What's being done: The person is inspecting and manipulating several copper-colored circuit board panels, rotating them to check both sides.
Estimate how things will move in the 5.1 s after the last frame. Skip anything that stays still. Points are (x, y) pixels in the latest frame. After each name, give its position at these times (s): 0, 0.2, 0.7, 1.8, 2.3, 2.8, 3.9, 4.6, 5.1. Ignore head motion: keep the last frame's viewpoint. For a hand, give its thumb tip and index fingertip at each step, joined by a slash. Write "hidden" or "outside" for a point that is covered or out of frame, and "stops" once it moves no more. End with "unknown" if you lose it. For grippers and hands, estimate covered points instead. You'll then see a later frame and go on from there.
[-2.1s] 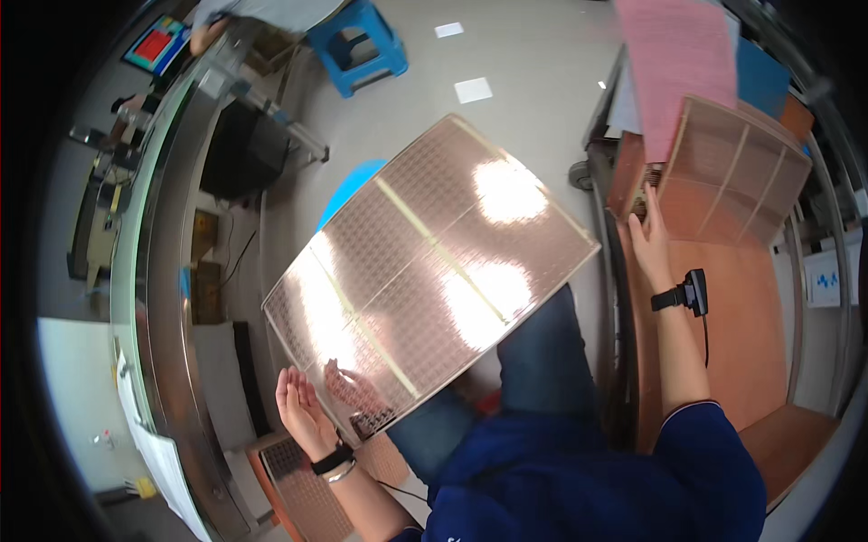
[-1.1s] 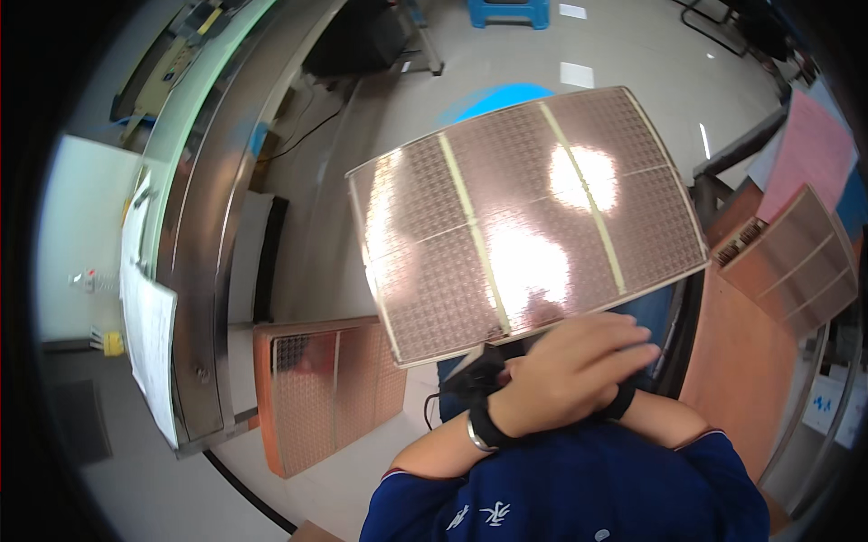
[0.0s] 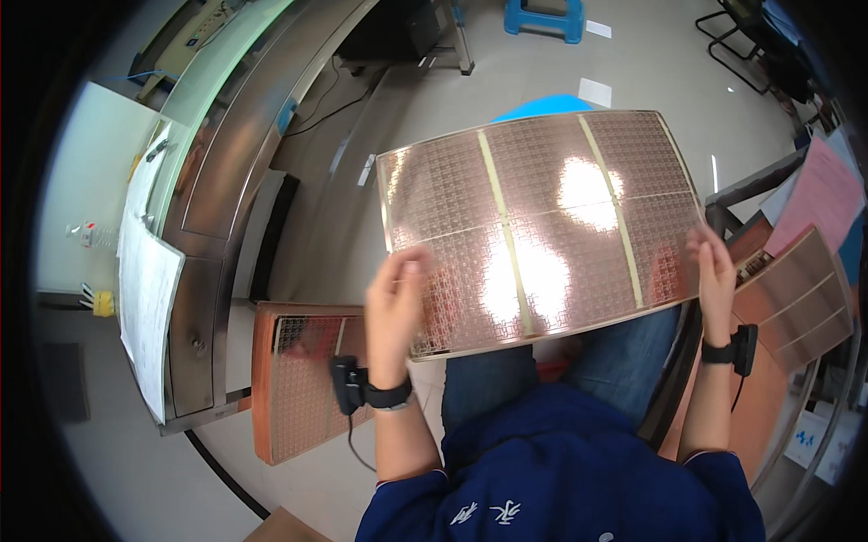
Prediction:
copper circuit board panel: (553, 214) (553, 214) (541, 205) (579, 194) (594, 253) (551, 154) (568, 173) (611, 188) (669, 143)
left hand: (415, 263)/(424, 252) (372, 272)/(373, 264) (364, 271)/(369, 257) (309, 280)/(323, 270) (329, 228)/(332, 203) (392, 264)/(435, 215) (418, 249)/(440, 227) (402, 253)/(449, 228) (477, 271)/(480, 241)
right hand: (705, 244)/(698, 227) (707, 230)/(715, 212) (693, 231)/(700, 209) (788, 279)/(791, 254) (788, 270)/(779, 236) (727, 263)/(718, 242) (734, 270)/(718, 245) (725, 256)/(710, 224) (784, 281)/(771, 239)

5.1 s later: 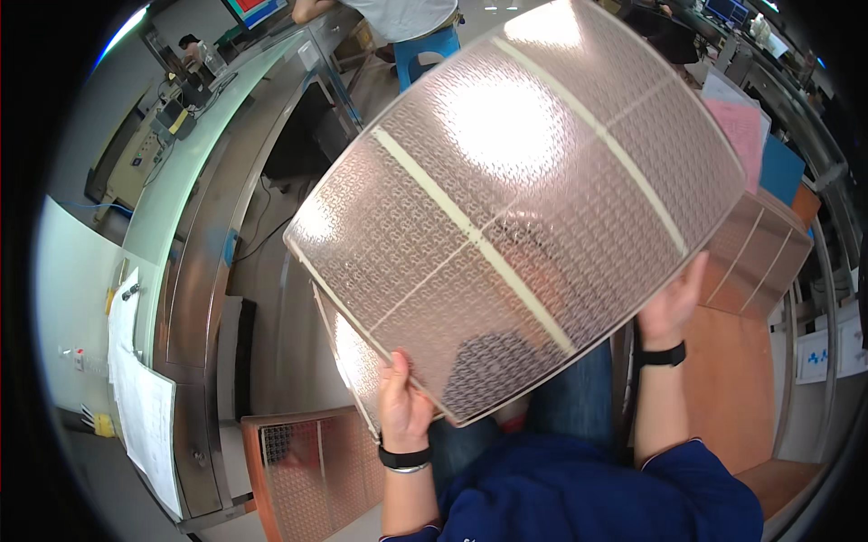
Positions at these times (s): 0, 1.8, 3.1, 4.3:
copper circuit board panel: (536, 190) (503, 284) (476, 297) (492, 262)
left hand: (399, 357)/(398, 332) (285, 380)/(296, 375) (349, 354)/(351, 328) (332, 373)/(315, 350)
right hand: (697, 256)/(668, 226) (673, 274)/(661, 258) (704, 277)/(686, 260) (680, 309)/(674, 277)

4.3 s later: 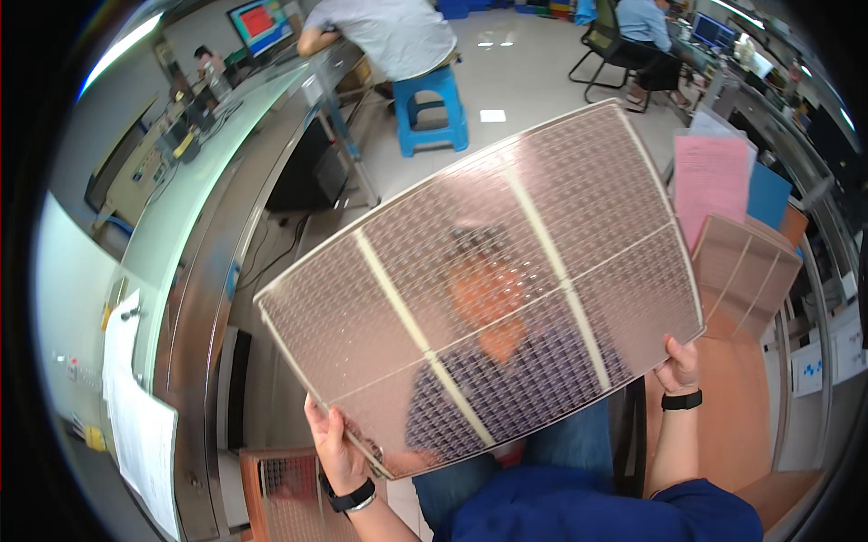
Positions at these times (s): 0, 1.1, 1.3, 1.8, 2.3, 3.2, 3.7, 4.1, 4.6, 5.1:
copper circuit board panel: (495, 309) (762, 311) (753, 348) (736, 318) (741, 278) (732, 285) stops
copper circuit board panel: (499, 315) (499, 315) (499, 315) (499, 315) (499, 315) (460, 333) (450, 324) (498, 312) (445, 247) (497, 307)
left hand: (334, 410)/(317, 386) (388, 382)/(383, 354) (389, 375)/(387, 349) (386, 375)/(384, 353) (378, 379)/(375, 361) (348, 413)/(339, 406) (324, 414)/(322, 399) (321, 400)/(321, 376) (458, 380)/(444, 344) (401, 379)/(410, 355)
right hand: (671, 340)/(665, 309) (807, 380)/(808, 363) (801, 385)/(802, 374) (787, 304)/(778, 308) (663, 295)/(699, 284) (612, 300)/(616, 283) (624, 291)/(618, 281) (689, 292)/(672, 284) (584, 375)/(566, 353) (630, 285)/(607, 275)

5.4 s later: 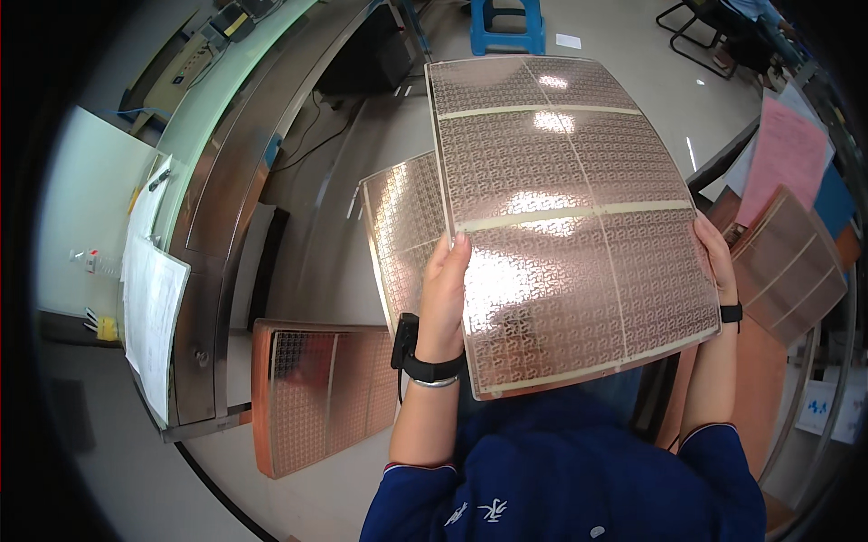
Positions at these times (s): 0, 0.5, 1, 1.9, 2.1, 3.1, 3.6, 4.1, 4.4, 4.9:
copper circuit board panel: (576, 196) (574, 202) (571, 197) (606, 123) (608, 148) (564, 226) (575, 223) (562, 227) (568, 225) (589, 277)
left hand: (461, 235)/(478, 220) (448, 240)/(453, 227) (422, 246)/(431, 233) (433, 259)/(448, 242) (418, 265)/(430, 246) (346, 280)/(355, 272) (334, 284)/(340, 275) (317, 286)/(332, 282) (315, 286)/(329, 277) (266, 273)/(280, 248)
right hand: (698, 220)/(679, 202) (700, 216)/(683, 193) (695, 224)/(669, 193) (682, 260)/(668, 234) (720, 253)/(713, 243) (737, 226)/(721, 207) (722, 226)/(709, 204) (724, 255)/(715, 226) (729, 262)/(719, 234) (760, 249)/(758, 228)

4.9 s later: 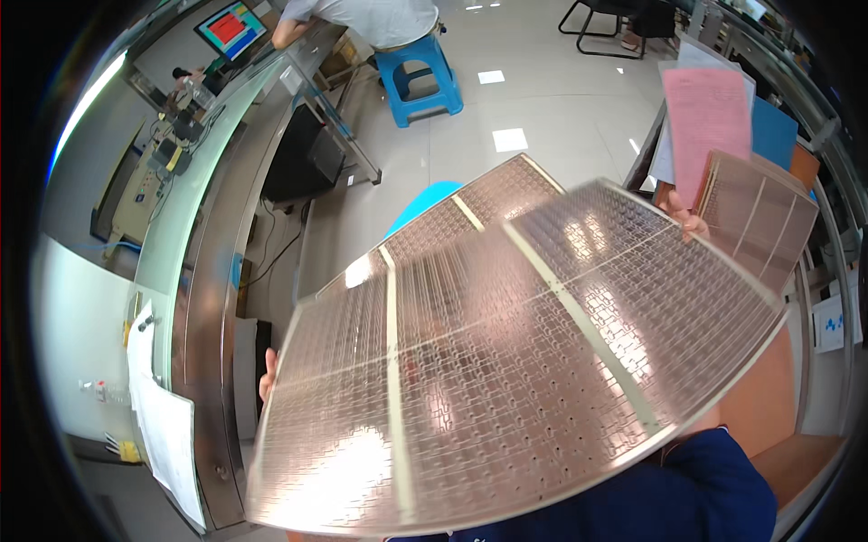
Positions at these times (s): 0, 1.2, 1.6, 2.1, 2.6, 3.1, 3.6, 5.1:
copper circuit board panel: (495, 352) (466, 228) (475, 254) (469, 270) (496, 260) (512, 184) (509, 236) (712, 185)
left hand: (257, 396)/(263, 373) (385, 344)/(377, 315) (377, 354)/(373, 327) (361, 359)/(377, 341) (370, 359)/(381, 334) (380, 377)/(389, 347) (358, 369)/(351, 351) (421, 346)/(430, 310)
right hand: (695, 235)/(687, 216) (676, 237)/(646, 224) (655, 257)/(629, 247) (644, 267)/(617, 259) (652, 234)/(621, 224) (625, 262)/(613, 223) (704, 270)/(699, 232) (784, 344)/(798, 296)

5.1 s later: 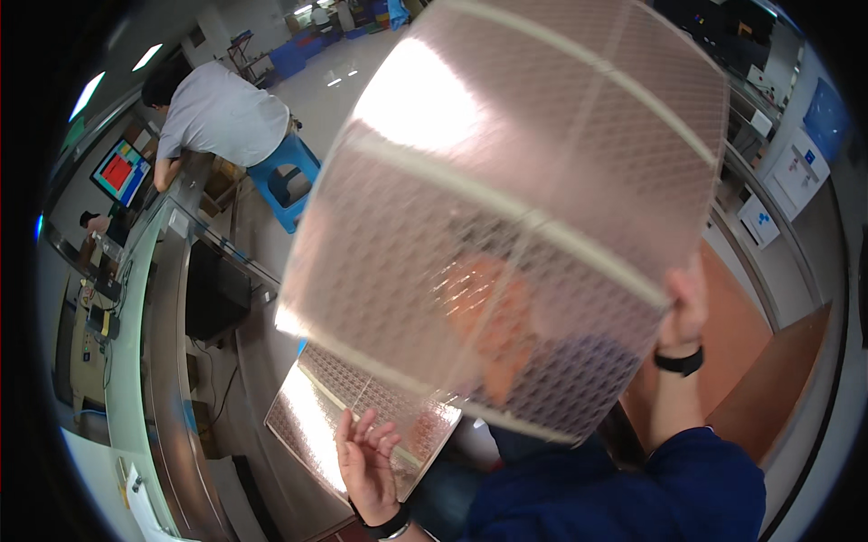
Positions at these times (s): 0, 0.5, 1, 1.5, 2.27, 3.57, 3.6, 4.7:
copper circuit board panel: (529, 203) (678, 271) (618, 199) stops
copper circuit board panel: (346, 413) (346, 413) (346, 413) (346, 413) (344, 392) (305, 404) (307, 407) (325, 412)
left hand: (348, 443)/(347, 410) (318, 449)/(316, 427) (319, 450)/(317, 432) (312, 494)/(302, 486) (314, 492)/(306, 480) (309, 461)/(306, 436) stops
right hand: (690, 294)/(684, 242) (745, 277)/(739, 269) (710, 221)/(702, 222) (502, 272)/(492, 258) (503, 269)/(500, 258) (528, 246)/(492, 254) (527, 246)/(492, 254) (504, 297)/(484, 300)

